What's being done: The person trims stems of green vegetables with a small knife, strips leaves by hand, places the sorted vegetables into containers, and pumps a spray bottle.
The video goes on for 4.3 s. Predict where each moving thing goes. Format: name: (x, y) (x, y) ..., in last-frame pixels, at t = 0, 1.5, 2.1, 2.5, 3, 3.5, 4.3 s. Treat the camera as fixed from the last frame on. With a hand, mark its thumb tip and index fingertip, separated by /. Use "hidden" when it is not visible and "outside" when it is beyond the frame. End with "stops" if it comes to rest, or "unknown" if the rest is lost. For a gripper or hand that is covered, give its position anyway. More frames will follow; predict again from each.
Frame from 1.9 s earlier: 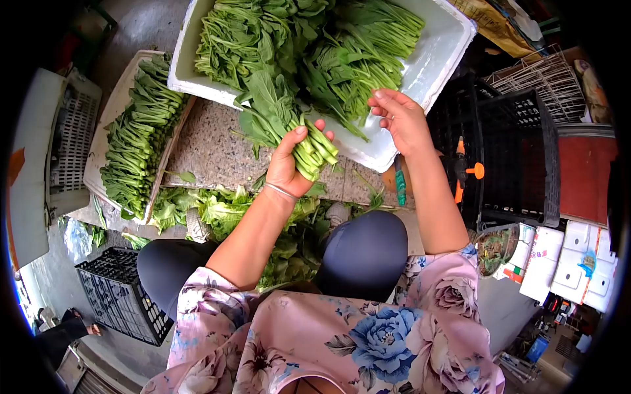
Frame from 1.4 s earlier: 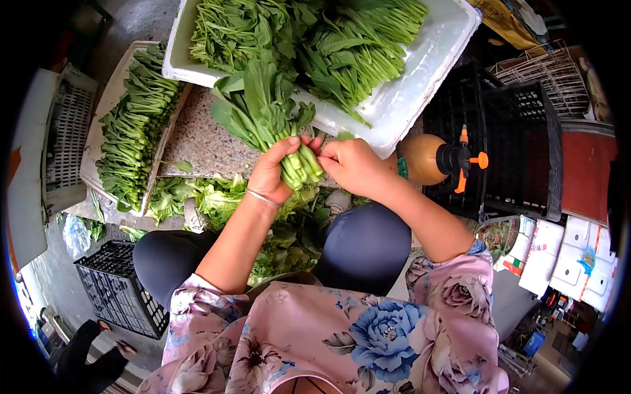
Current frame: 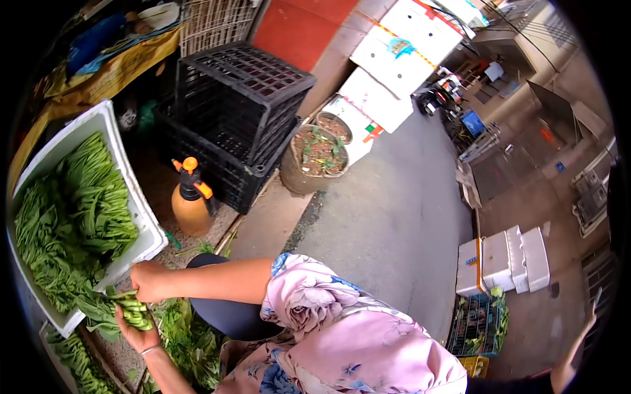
bunch of leafy greens: (116, 310) (98, 343) (101, 342) (101, 356) (100, 367) (97, 379) (67, 365)
single leafy green stalk: hidden (86, 202) (69, 292) (93, 348) hidden hidden hidden
left hand: (116, 308)/(118, 294) (102, 336)/(105, 328) (101, 332)/(104, 328) (93, 355)/(98, 333) (98, 357)/(98, 347) (90, 367)/(90, 361) (71, 362)/(78, 367)
right hand: (145, 294)/(143, 291) (100, 199)/(102, 191) (89, 298)/(92, 299) (104, 343)/(98, 335) (83, 338)/(76, 322) (87, 356)/(83, 351) (70, 351)/(67, 347)

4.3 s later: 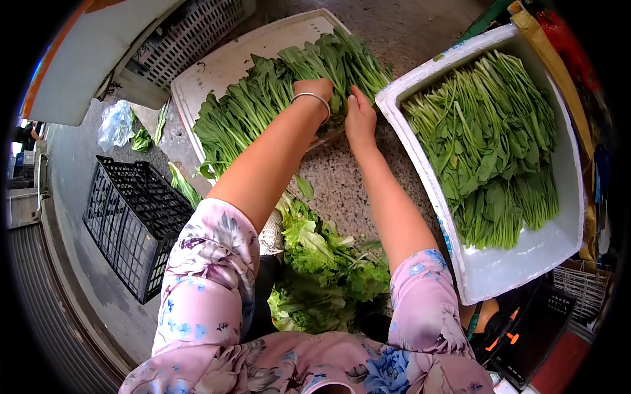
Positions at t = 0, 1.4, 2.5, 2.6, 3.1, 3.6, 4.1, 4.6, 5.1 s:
orange pump spray bottle: (485, 320) (485, 320) outside (485, 390) (369, 308) (383, 294) (350, 273) (294, 273) (307, 288)
left hand: (330, 83)/(315, 90) (214, 165)/(214, 161) (410, 358)/(419, 334) (408, 326)/(412, 301) (355, 255)/(355, 230) (351, 217)/(341, 206) (331, 375)/(263, 310) outside (389, 389)/(378, 393)
right hand: (352, 96)/(352, 87) (486, 368)/(487, 365) unknown

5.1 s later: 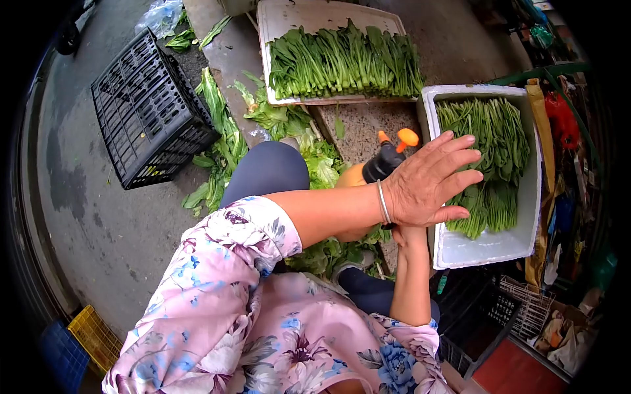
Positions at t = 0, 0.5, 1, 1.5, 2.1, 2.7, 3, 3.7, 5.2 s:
orange pump spray bottle: (363, 179) (369, 184) (386, 170) (391, 138) (334, 152) (361, 177) (381, 184) (387, 175) (367, 180)
left hand: (463, 215)/(481, 175) (464, 218)/(484, 181) (466, 221)/(487, 187) (467, 208)/(481, 168) (463, 207)/(475, 161) (464, 206)/(479, 165) (464, 220)/(481, 187) (466, 220)/(483, 187) (463, 216)/(480, 182)
right hand: (402, 183)/(389, 192) (409, 187)/(394, 194) (438, 178)/(422, 183) (434, 118)/(420, 129) (368, 122)/(362, 142) (411, 171)/(401, 171) (432, 190)/(424, 179) (438, 188)/(434, 177) (422, 192)/(418, 178)

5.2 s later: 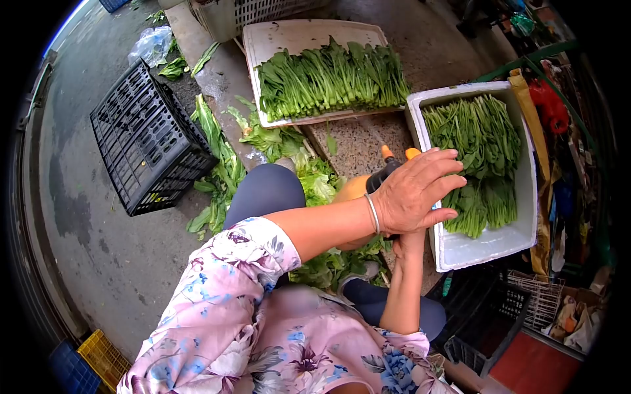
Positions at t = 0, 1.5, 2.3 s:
orange pump spray bottle: (359, 192) (377, 196) (423, 244)
left hand: (450, 215)/(462, 180) (452, 227)/(466, 195) (445, 159)/(434, 137)
right hand: (412, 197)/(407, 184) (430, 206)/(416, 205) (480, 245)/(455, 263)

